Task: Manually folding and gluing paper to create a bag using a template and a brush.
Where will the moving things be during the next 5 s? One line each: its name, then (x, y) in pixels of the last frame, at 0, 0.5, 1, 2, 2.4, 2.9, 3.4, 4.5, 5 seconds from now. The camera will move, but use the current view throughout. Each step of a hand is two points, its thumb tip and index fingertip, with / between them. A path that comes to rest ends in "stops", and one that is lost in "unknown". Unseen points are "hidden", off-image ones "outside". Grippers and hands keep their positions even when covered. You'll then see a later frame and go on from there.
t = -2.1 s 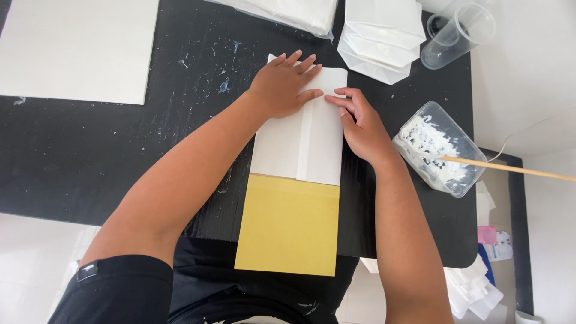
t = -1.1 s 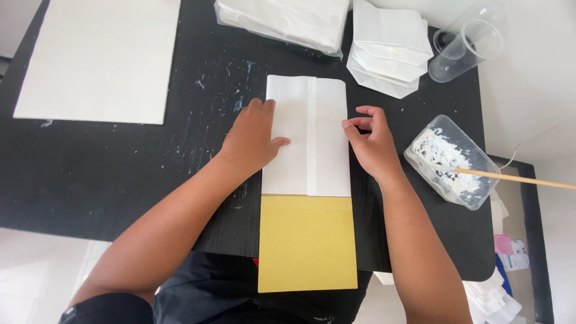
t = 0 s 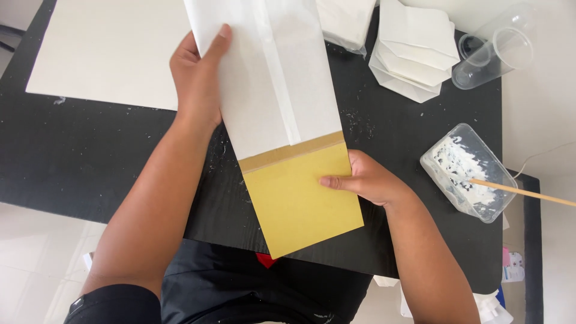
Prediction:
white paper bag: (268, 67) (283, 65) (327, 102) (326, 128) (327, 128) (326, 128) (326, 134) (323, 139) (324, 138)
yellow cardboard template: (301, 193) (308, 185) (320, 225) (323, 238) stops
left hand: (227, 30)/(231, 31) (268, 57)/(257, 48) (320, 116)/(304, 99) (305, 130)/(300, 96) (305, 112)/(301, 93) (304, 114)/(301, 92) (308, 108)/(311, 89) (307, 125)/(327, 118) (321, 155)/(332, 139)
right hand: (320, 181)/(309, 163) (327, 164)/(321, 145) (373, 116)/(379, 103) (360, 116)/(365, 109) (356, 114)/(362, 109) (355, 114)/(364, 107) (352, 113)/(363, 106) (351, 129)/(338, 113) (347, 123)/(338, 105)

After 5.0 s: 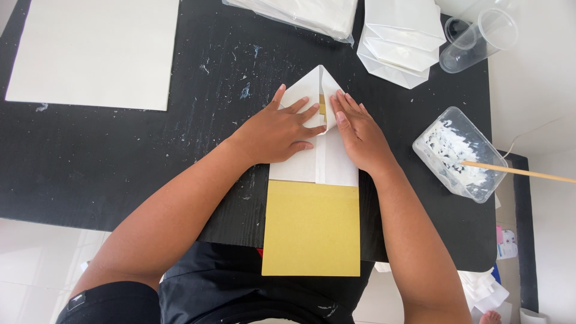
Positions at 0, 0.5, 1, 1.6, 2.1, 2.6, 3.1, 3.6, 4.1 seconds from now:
left hand: (315, 147)/(325, 131) (308, 153)/(321, 139) (307, 150)/(309, 145) (328, 147)/(330, 99) (331, 145)/(333, 83) (325, 151)/(335, 85) (322, 155)/(333, 80) (321, 155)/(332, 79) (328, 152)/(328, 95)
right hand: (339, 114)/(329, 96) (321, 123)/(332, 94) (314, 126)/(330, 95) (316, 137)/(327, 101) (335, 120)/(329, 98) (336, 124)/(336, 98) (322, 136)/(343, 98) (353, 109)/(364, 80) (320, 130)/(335, 99)

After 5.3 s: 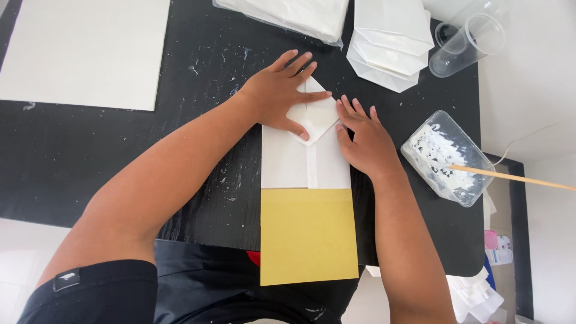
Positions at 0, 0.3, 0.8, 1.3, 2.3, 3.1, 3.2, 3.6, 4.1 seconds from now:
white paper bag: (308, 129) (305, 127) (302, 132) (301, 133) (299, 145) (296, 158) stops
left hand: (308, 142)/(330, 94) (305, 176)/(316, 150) (291, 142)/(306, 95) (292, 138)/(303, 124) (293, 146)/(301, 130) (290, 141)/(294, 128) (289, 141)/(294, 128) (290, 137)/(297, 133) (290, 138)/(293, 134)
right hand: (342, 125)/(338, 101) (341, 132)/(336, 102) (317, 135)/(307, 114) (304, 143)/(296, 133) (302, 142)/(301, 143) (304, 133)/(300, 132) (304, 130)/(302, 129) (305, 128)/(303, 127) (320, 122)/(330, 109)

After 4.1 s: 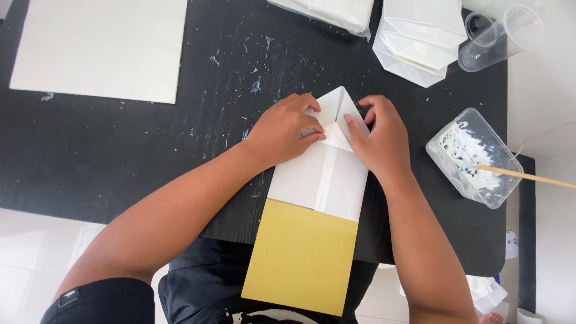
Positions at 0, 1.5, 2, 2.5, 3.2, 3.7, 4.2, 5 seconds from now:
white paper bag: (324, 157) (331, 149) (325, 180) (321, 183) (319, 184) (329, 177) (330, 176) (325, 176)
yellow cardboard template: (302, 257) (308, 259) (344, 280) (342, 280) (340, 280) (344, 278) (339, 278) (337, 281)
left hand: (317, 136)/(320, 131) (326, 125)/(311, 118) (337, 125)/(328, 125) (334, 124)/(322, 126) (333, 127)/(337, 122) (327, 116)/(328, 109) (335, 133)/(343, 109) (325, 103)/(327, 100)
right hand: (350, 119)/(361, 106) (342, 128)/(361, 103) (324, 155)/(333, 115) (322, 154)/(326, 117) (320, 153)/(325, 117) (331, 150)/(340, 115) (330, 144)/(339, 112) (325, 151)/(333, 116)

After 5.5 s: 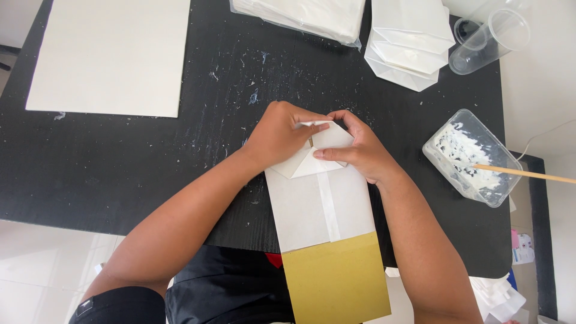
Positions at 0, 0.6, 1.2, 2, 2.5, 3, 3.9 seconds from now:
white paper bag: (320, 184) (318, 185) (329, 181) stops
left hand: (326, 123)/(330, 119) (326, 134)/(329, 120) (313, 127)/(324, 122) (327, 134)/(337, 133) (323, 140)/(328, 115) (325, 147)/(330, 112) (326, 150)/(330, 120)
right hand: (318, 156)/(324, 122) (315, 155)/(321, 122) (330, 152)/(338, 118) (336, 151)/(342, 114) (338, 146)/(345, 111) (335, 146)/(347, 109) (333, 143)/(344, 113)

